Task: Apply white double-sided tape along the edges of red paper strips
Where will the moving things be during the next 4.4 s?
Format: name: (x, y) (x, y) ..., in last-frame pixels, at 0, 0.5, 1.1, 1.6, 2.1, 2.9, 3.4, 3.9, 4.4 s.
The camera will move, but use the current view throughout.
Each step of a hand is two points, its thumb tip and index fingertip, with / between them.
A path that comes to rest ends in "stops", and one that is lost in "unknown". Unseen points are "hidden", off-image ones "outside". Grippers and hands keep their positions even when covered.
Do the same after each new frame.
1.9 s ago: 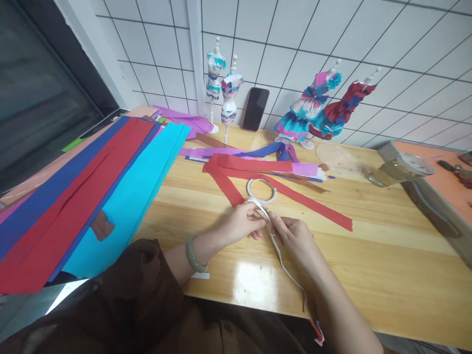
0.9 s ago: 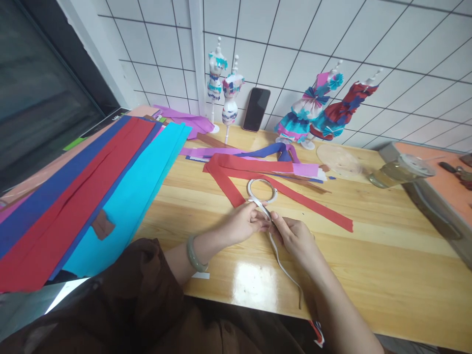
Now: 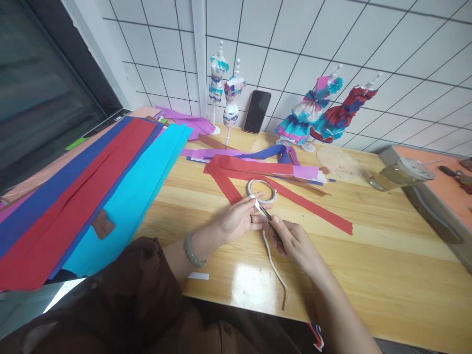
yellow and black thread snips: (270, 220) (301, 214) (300, 218) (314, 219) (314, 216) (320, 211) (289, 229) (269, 237) (268, 234)
left hand: (256, 200)/(265, 194) (246, 192)/(258, 193) (245, 193)/(259, 197) (253, 201)/(258, 204) (253, 206)/(254, 206) (247, 199)/(248, 200) (251, 204)/(251, 206) (258, 209)/(257, 212) (258, 209)/(258, 210)
right hand: (273, 218)/(276, 244) (280, 217)/(287, 221) (281, 230)/(291, 227) (297, 231)/(301, 226) (299, 225)/(302, 223) (305, 215)/(308, 220) (294, 226)/(285, 236) (274, 230)/(273, 244) (271, 228)/(272, 240)

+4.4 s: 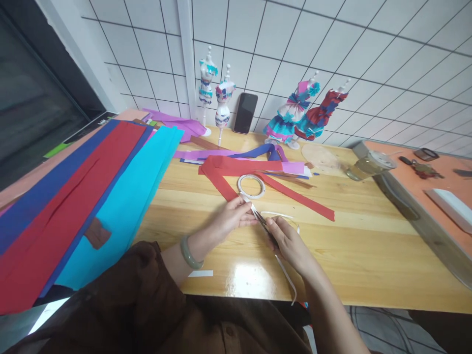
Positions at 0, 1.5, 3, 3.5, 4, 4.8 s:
yellow and black thread snips: (265, 226) (263, 224) (258, 215) stops
left hand: (254, 204)/(254, 205) (249, 202)/(257, 210) (260, 219)/(251, 194) (255, 207)/(250, 193) stops
right hand: (268, 220)/(269, 231) (264, 215)/(266, 226) (261, 212)/(263, 221) stops

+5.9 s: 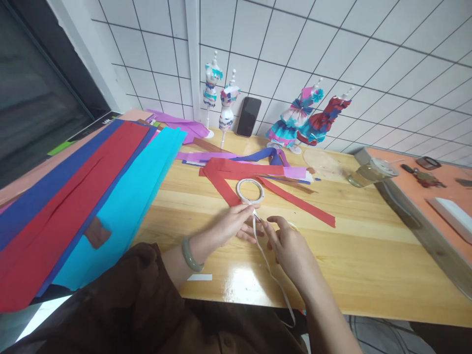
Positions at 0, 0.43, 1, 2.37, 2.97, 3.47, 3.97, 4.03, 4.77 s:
yellow and black thread snips: (260, 222) (267, 231) (291, 223) (320, 218) (322, 230) (349, 236) (374, 227) (354, 224) (269, 212)
left hand: (255, 207)/(261, 206) (252, 204)/(255, 210) (248, 201)/(250, 206) (242, 197)/(246, 202) (243, 197)/(244, 200) (250, 207)/(253, 206) (252, 210)/(255, 211) (252, 211)/(255, 211) (251, 206)/(260, 206)
right hand: (265, 222)/(265, 222) (275, 233)/(269, 235) (279, 227)/(283, 225) (305, 226)/(309, 222) (309, 242)/(313, 241) (337, 247)/(336, 243) (348, 223)/(353, 229) (331, 223)/(337, 227) (260, 218)/(260, 215)

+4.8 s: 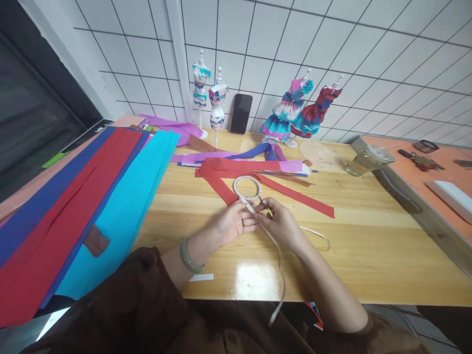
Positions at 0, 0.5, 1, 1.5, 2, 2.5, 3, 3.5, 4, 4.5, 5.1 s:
yellow and black thread snips: (266, 207) (271, 213) (287, 226) (295, 227) (298, 223) (298, 223) (289, 223) (266, 224) (266, 224) (264, 222) (263, 219)
right hand: (257, 214)/(258, 212) (259, 222)/(263, 220) (276, 235)/(279, 234) (282, 237)/(285, 234) (285, 232)/(285, 229) (285, 231)/(285, 229) (292, 226)/(282, 231) (271, 224)/(276, 244) (270, 224)/(272, 242) (266, 217)/(267, 229) (266, 213)/(267, 223)

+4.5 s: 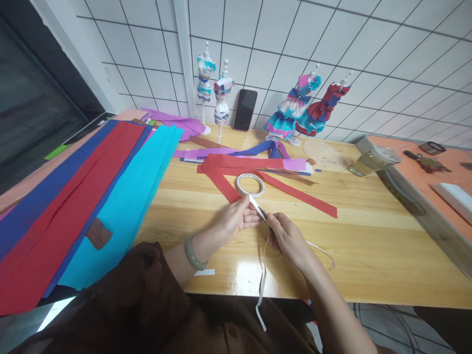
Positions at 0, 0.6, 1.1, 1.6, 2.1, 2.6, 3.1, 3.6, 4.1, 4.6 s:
yellow and black thread snips: (266, 219) (266, 216) (265, 215) (264, 214) (263, 213) (262, 213) (262, 214) (262, 218) (262, 223) (320, 230)
left hand: (249, 196)/(258, 208) (248, 196)/(258, 207) (249, 197)/(262, 207) (250, 198)/(263, 208) (250, 198)/(259, 203) (250, 198)/(257, 201) (250, 198)/(257, 202) (251, 199)/(254, 201) (249, 198)/(251, 202) (241, 192)/(244, 198)
right hand: (269, 214)/(269, 226) (269, 210)/(269, 221) (271, 213)/(269, 221) (270, 214)/(269, 221) (269, 214)/(268, 221) (268, 215)/(268, 221) (267, 215)/(269, 220) (267, 217)/(266, 221) (269, 221)/(267, 218) (303, 235)/(298, 228)

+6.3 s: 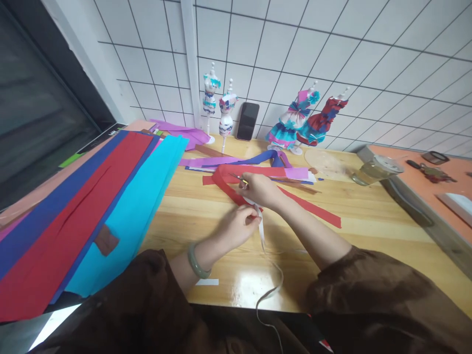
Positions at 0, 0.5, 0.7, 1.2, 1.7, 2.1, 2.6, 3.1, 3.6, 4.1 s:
white double-sided tape roll with loose end: (254, 204) (251, 200) (250, 198) (248, 194) (244, 191) stops
yellow and black thread snips: (243, 182) (222, 162) (223, 160) (247, 187) (244, 175) (273, 209) (283, 215) (289, 223) (289, 230) (296, 228)
long red paper strip: (235, 171) (220, 171) (214, 171) (223, 171) stops
left hand: (261, 219)/(262, 222) (260, 221)/(264, 224) (257, 219)/(260, 224) (257, 218)/(259, 223) (262, 222)/(262, 228) (258, 210)/(257, 213) (248, 206)/(252, 204) (252, 204)/(260, 214) (251, 203)/(257, 209) (252, 211)/(255, 210)
right hand: (241, 191)/(244, 188) (214, 178)/(220, 173) (217, 176)/(224, 170) (248, 200)/(254, 197) (239, 185)/(243, 184) (261, 223)/(271, 221) (272, 225)/(278, 224) (277, 233)/(281, 233) (280, 239)/(282, 240) (281, 236)/(287, 239)

